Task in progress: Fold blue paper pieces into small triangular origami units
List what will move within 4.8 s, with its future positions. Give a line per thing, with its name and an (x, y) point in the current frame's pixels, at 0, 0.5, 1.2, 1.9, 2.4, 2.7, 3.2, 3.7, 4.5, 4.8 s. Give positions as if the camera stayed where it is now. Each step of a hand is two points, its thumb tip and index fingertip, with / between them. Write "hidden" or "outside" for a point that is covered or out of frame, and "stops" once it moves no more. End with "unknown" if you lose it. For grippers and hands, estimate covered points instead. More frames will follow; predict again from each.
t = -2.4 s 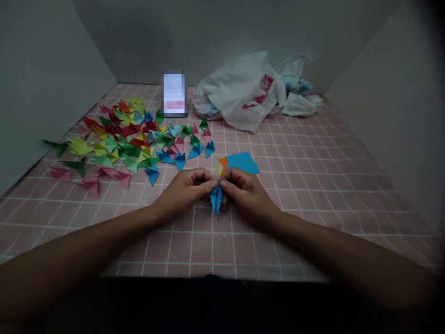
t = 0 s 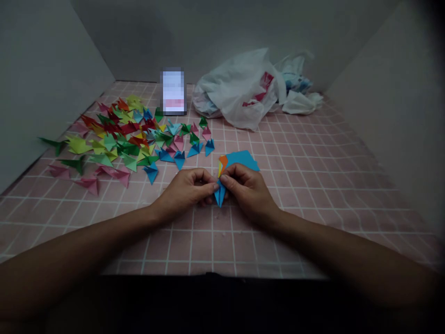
small folded blue origami piece: (220, 193) (218, 186) (217, 185) (216, 191) (216, 196) (213, 195) (214, 189) (213, 174) (220, 172) (218, 174)
left hand: (226, 188)/(214, 189) (225, 183)/(213, 183) (223, 184)/(213, 182) (219, 190)/(215, 190) (218, 194)/(213, 194) (214, 192)/(210, 192) (216, 185)/(211, 185) (213, 171)/(211, 172) (215, 178)/(211, 178) (216, 177)/(210, 178)
right hand: (218, 177)/(225, 182) (217, 177)/(224, 182) (216, 180)/(223, 181) (216, 183)/(222, 187) (215, 182)/(221, 191) (212, 182)/(219, 189) (220, 169)/(222, 183) (212, 175)/(219, 184) (219, 181)/(223, 184) (218, 182)/(223, 186)

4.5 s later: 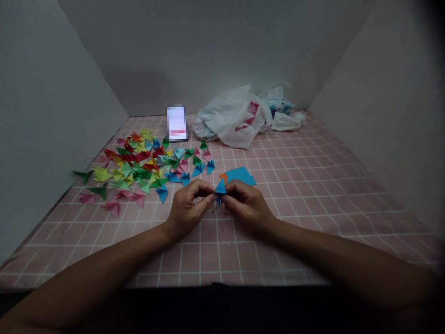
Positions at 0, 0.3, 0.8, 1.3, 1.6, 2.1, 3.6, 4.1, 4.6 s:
small folded blue origami piece: (220, 190) (219, 192) (219, 197) (218, 197) (219, 197) (220, 198) (220, 206) (221, 207) (218, 193)
left hand: (217, 195)/(214, 196) (217, 194)/(212, 196) (219, 195)/(210, 183) (220, 197)/(212, 184) (219, 195)/(212, 184) (222, 195)/(215, 202) (224, 202)/(217, 207) (226, 206)/(218, 211) (217, 191)/(210, 196)

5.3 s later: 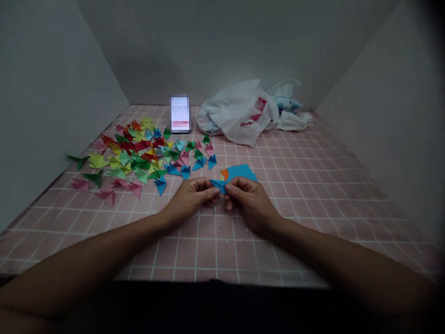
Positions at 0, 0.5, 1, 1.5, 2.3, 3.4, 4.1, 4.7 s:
small folded blue origami piece: (220, 186) (223, 197) (223, 200) (222, 203) (219, 196) (220, 188) stops
right hand: (223, 185)/(230, 192) (222, 187)/(225, 196) (223, 186)/(224, 199) (219, 191)/(226, 202) (219, 192)/(226, 199) (224, 186)/(226, 194) (221, 194)/(225, 193) (224, 192)/(226, 195)

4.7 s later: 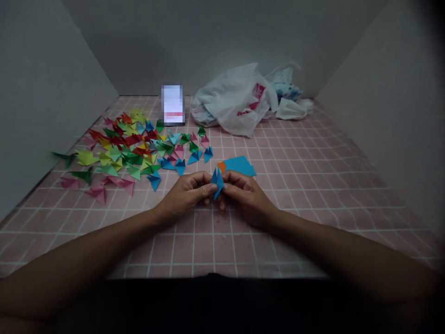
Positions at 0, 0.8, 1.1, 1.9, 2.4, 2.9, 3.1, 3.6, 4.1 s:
left hand: (220, 187)/(212, 194) (215, 186)/(210, 186) (214, 189)/(210, 188) (216, 190)/(213, 187) (216, 185)/(208, 180) (216, 185)/(212, 186) (216, 188)/(212, 188) (219, 188)/(212, 181) (218, 189)/(213, 187)

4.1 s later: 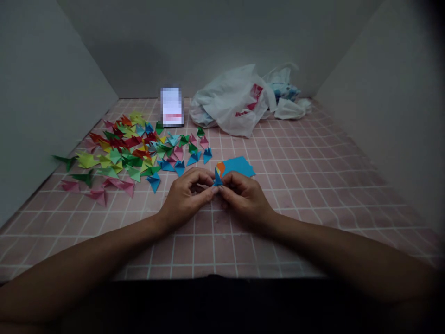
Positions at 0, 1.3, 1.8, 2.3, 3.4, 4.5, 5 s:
small folded blue origami piece: (218, 180) (216, 181) (216, 182) (216, 185) (217, 190) (216, 184) (218, 179)
left hand: (217, 189)/(212, 188) (221, 192)/(214, 187) (214, 189)/(210, 189) (216, 191)/(216, 186) (215, 189)/(213, 188) (218, 192)/(213, 190) (216, 185)/(210, 179)

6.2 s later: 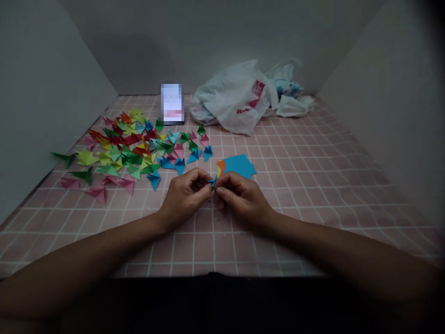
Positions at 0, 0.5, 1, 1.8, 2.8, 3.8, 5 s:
small folded blue origami piece: (215, 182) (216, 184) (217, 192) (221, 187) (218, 185) (219, 195) (219, 186)
left hand: (211, 187)/(212, 185) (214, 183)/(213, 187) (217, 186)/(213, 192) (222, 188)/(219, 182) (219, 189)/(216, 193) (222, 196)/(211, 204) (223, 194)/(216, 199)
right hand: (215, 189)/(217, 192) (218, 183)/(221, 185) (218, 184)/(223, 193) (221, 178)/(228, 190) (216, 183)/(223, 189) (217, 183)/(226, 198) (221, 178)/(227, 192)

